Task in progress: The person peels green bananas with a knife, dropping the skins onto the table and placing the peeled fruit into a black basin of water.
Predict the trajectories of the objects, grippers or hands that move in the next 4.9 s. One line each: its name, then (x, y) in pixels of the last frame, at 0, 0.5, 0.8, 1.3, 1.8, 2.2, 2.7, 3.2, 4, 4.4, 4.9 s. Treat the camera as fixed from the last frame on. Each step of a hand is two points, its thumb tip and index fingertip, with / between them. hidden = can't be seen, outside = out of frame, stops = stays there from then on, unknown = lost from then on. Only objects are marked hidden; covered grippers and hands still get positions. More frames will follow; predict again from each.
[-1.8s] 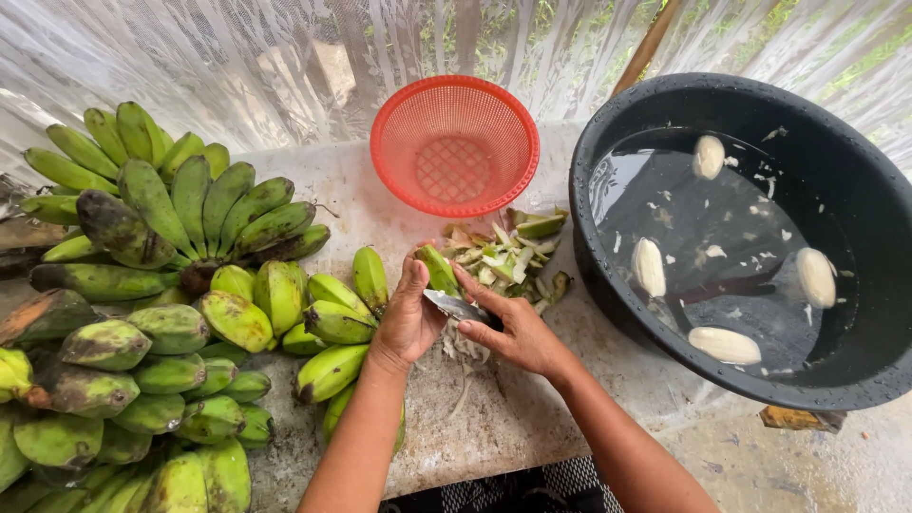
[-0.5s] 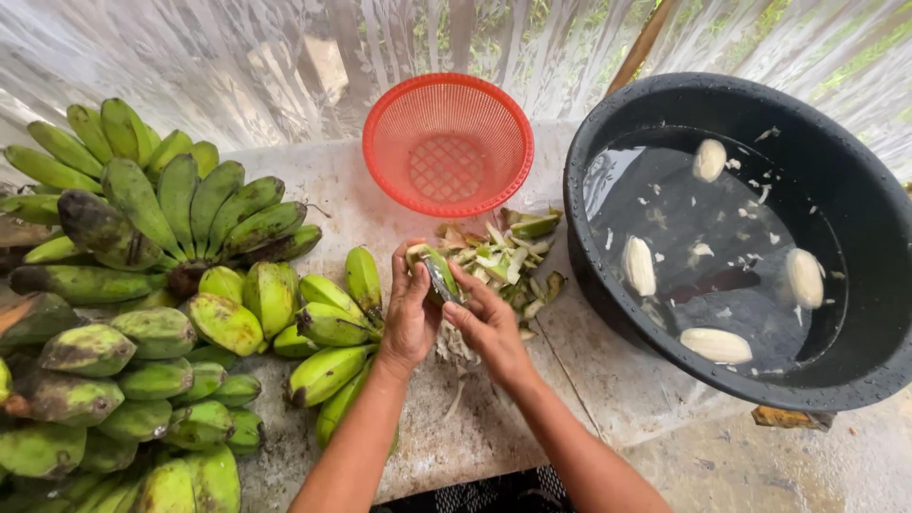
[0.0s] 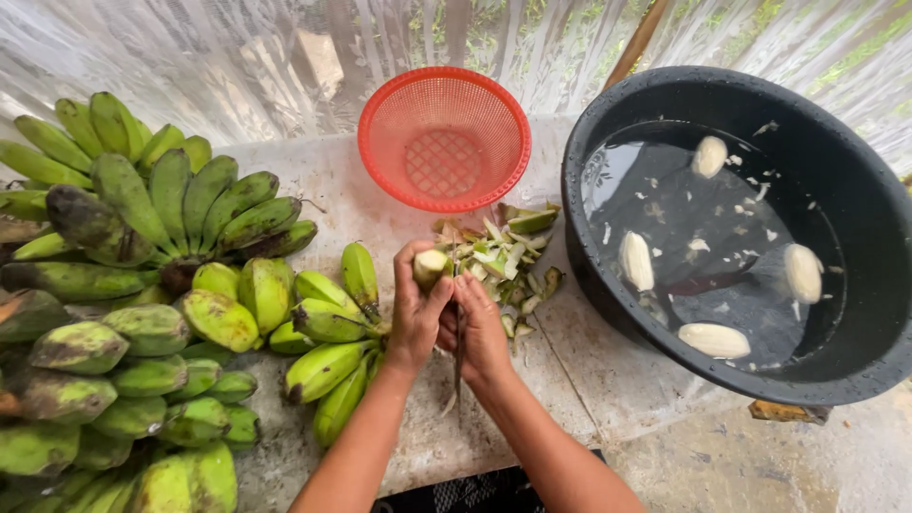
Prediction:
steel knife: (459, 328) (519, 320) (464, 295) (482, 322) (520, 300) (462, 314) (465, 306) (477, 319) (462, 291) (456, 295) (470, 317)
left hand: (447, 279)/(429, 246) (425, 265)/(432, 242) (443, 279)/(438, 241) (459, 287)/(437, 247) (403, 273)/(412, 237) (400, 257)/(422, 234) (401, 257)/(431, 242) (402, 263)/(421, 237) (421, 265)/(432, 229) (419, 267)/(432, 236) (436, 274)/(432, 238)
right hand: (453, 282)/(440, 267) (498, 259)/(504, 218) (457, 299)/(452, 246) (465, 277)/(447, 253) (517, 261)/(500, 244) (450, 330)/(458, 263) (451, 323)/(452, 276) (476, 290)/(461, 283) (457, 293)/(471, 237) (448, 300)/(451, 252) (457, 276)/(444, 255)

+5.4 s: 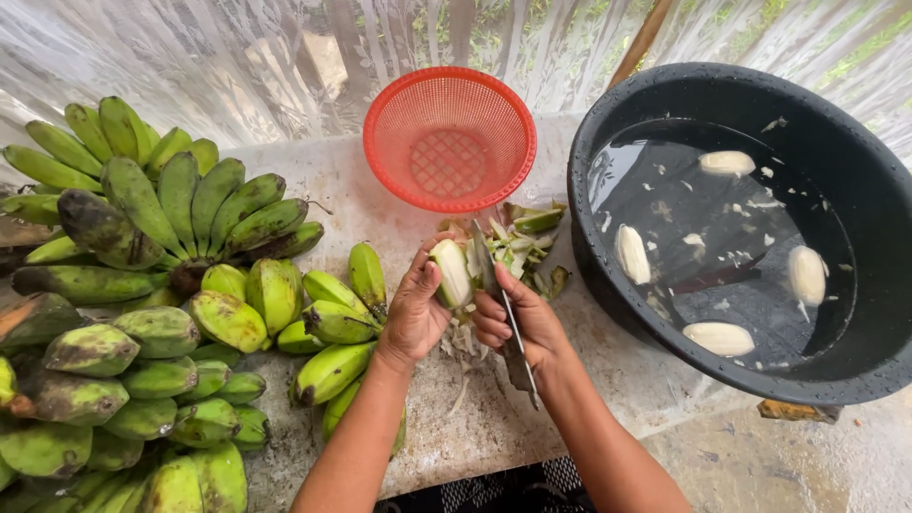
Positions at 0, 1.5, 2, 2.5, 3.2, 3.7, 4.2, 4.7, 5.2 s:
short green banana: (450, 272) (434, 269) (443, 267) (440, 267) (441, 263) (436, 263) (437, 261) (435, 261) (425, 256)
steel knife: (503, 306) (472, 302) (500, 308) (514, 272) (474, 304) (494, 306) (468, 292) (475, 306) (522, 294)
left hand: (428, 263)/(447, 234) (407, 255)/(434, 242) (417, 255)/(438, 233) (422, 261)/(434, 234) (448, 273)/(443, 241) (416, 260)/(428, 238) (421, 266)/(426, 240) (424, 271)/(420, 239) (399, 253)/(423, 234)
right hand: (504, 265)/(492, 285) (461, 319)/(457, 276) (503, 274)/(491, 274) (499, 281)/(533, 231) (465, 274)/(460, 262) (502, 267)/(477, 257) (456, 299)/(465, 249) (477, 274)/(467, 268) (525, 270)/(504, 260)

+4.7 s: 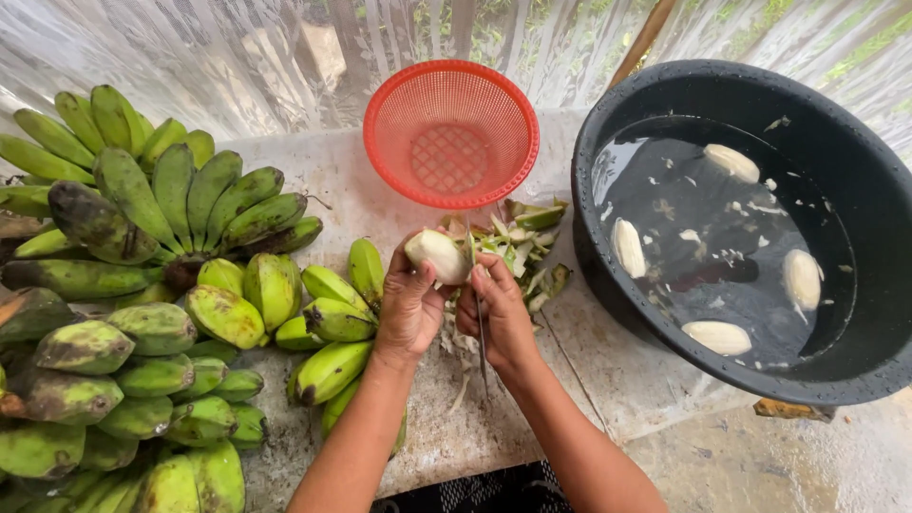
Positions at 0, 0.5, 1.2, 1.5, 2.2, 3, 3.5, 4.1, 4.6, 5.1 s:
short green banana: (437, 256) (427, 251) (430, 262) (431, 264) (441, 265) (447, 277) (454, 283) (434, 262) stops
steel knife: (477, 302) (525, 291) (457, 304) (464, 294) (465, 305) (498, 315) (482, 299) (508, 318) (459, 295) (473, 312)
left hand: (426, 266)/(422, 234) (400, 248)/(424, 229) (403, 249)/(437, 249) (407, 250)/(428, 244) (415, 250)/(445, 237) (430, 251)/(459, 234) (449, 261)/(461, 234) (410, 249)/(425, 228) (419, 260)/(432, 230) (435, 261)/(434, 232)
right hand: (480, 271)/(469, 264) (528, 266)/(507, 256) (447, 327)/(446, 266) (451, 316)/(450, 272) (460, 323)/(482, 251) (487, 285)/(471, 262) (473, 287)/(464, 278) (492, 288)/(476, 253) (445, 304)/(450, 248) (463, 273)/(449, 256)

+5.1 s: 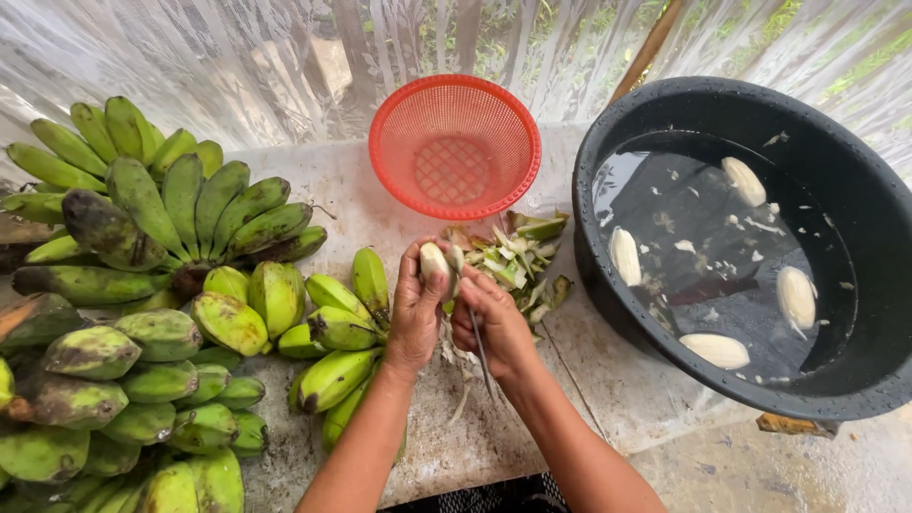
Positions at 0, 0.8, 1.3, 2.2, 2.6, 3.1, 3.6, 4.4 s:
short green banana: (436, 269) (436, 267) (435, 271) (440, 268) (440, 268) (442, 268) (467, 277) (457, 273)
steel knife: (473, 321) (497, 285) (461, 311) (468, 306) (469, 297) (497, 322) (503, 317) (517, 274)
left hand: (436, 270)/(435, 241) (409, 256)/(432, 237) (411, 260)/(437, 245) (422, 270)/(432, 236) (423, 271)/(429, 239) (424, 270)/(426, 234) (424, 269)/(442, 248) (463, 288)/(449, 258)
right hand: (464, 282)/(450, 266) (490, 295)/(499, 252) (452, 336)/(457, 273) (462, 328)/(470, 260) (466, 312)/(465, 267) (508, 278)/(475, 266) (526, 283)/(501, 263) (504, 287)/(513, 255)

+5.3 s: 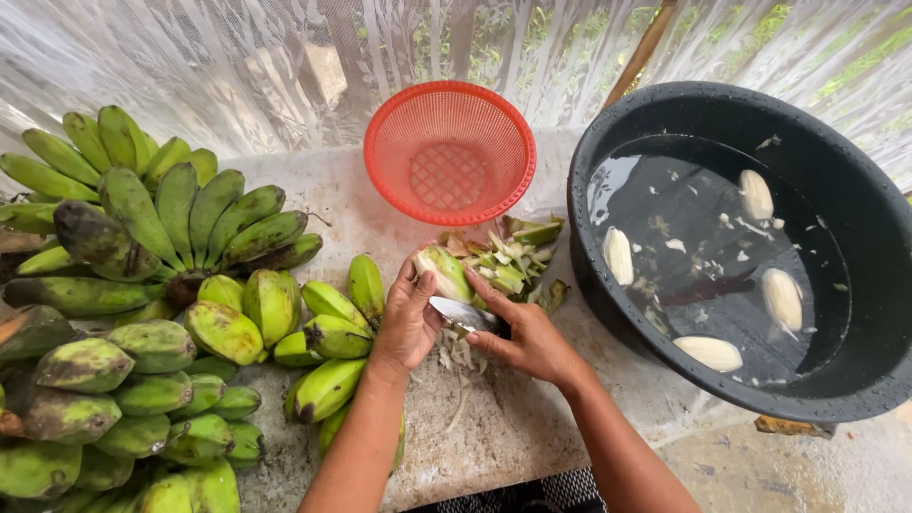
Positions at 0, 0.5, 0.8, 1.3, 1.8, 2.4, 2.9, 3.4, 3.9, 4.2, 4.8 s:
short green banana: (445, 275) (446, 278) (446, 279) (447, 282) (455, 285) (462, 283) (461, 284) (452, 280) (444, 273) (443, 277) (451, 283)
steel knife: (473, 318) (477, 300) (480, 309) (477, 314) (505, 325) (473, 311) (488, 318) (519, 317) (517, 285) (468, 321) (479, 316)
left hand: (428, 272)/(435, 244) (428, 273)/(446, 254) (423, 274)/(438, 253) (428, 273)/(445, 263) (437, 280)/(446, 248) (462, 304)/(458, 259) (474, 306)/(462, 259) (436, 282)/(449, 260) (428, 273)/(437, 248) (430, 273)/(444, 252) (441, 281)/(453, 255)
right hand: (463, 343)/(468, 268) (471, 317)/(476, 273) (484, 326)/(489, 266) (479, 334)/(470, 288) (511, 290)/(493, 292) (474, 329)/(483, 268) (474, 302)/(472, 268) (522, 286)/(497, 273) (508, 296)/(542, 254) (464, 344)/(479, 273) (478, 334)/(473, 290)

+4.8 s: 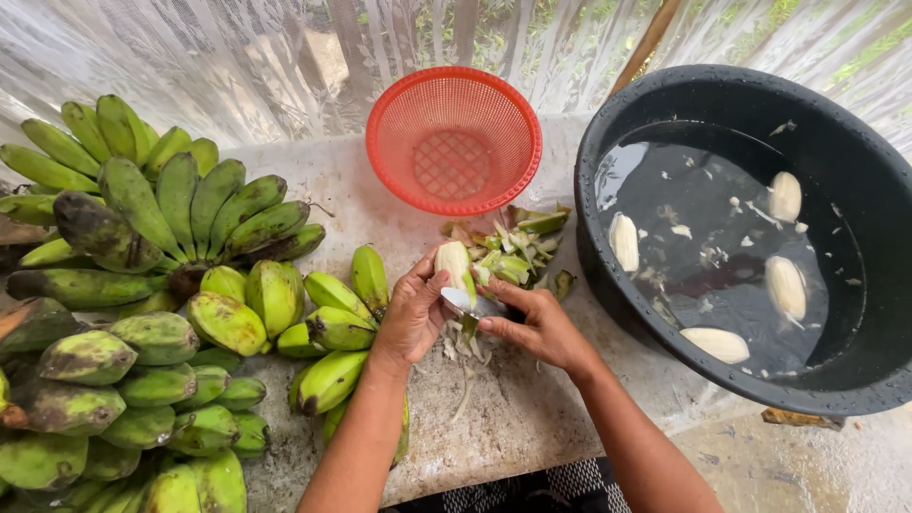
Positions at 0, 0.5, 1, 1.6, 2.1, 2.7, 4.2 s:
short green banana: (455, 274) (453, 271) (457, 275) (468, 292) (463, 286) (454, 269) (451, 277)
steel knife: (483, 306) (549, 314) (478, 312) (550, 307) (484, 308) (539, 299) (475, 292)
left hand: (444, 271)/(456, 245) (432, 263)/(454, 240) (441, 272)/(458, 241) (452, 289)/(474, 254) (441, 281)/(468, 256) (437, 270)/(450, 235) (439, 264)/(452, 240)
right hand: (482, 325)/(477, 280) (551, 276)/(516, 254) (474, 336)/(474, 261) (540, 268)/(529, 240) (478, 323)/(484, 246) (544, 274)/(503, 263) (473, 302)/(474, 273)

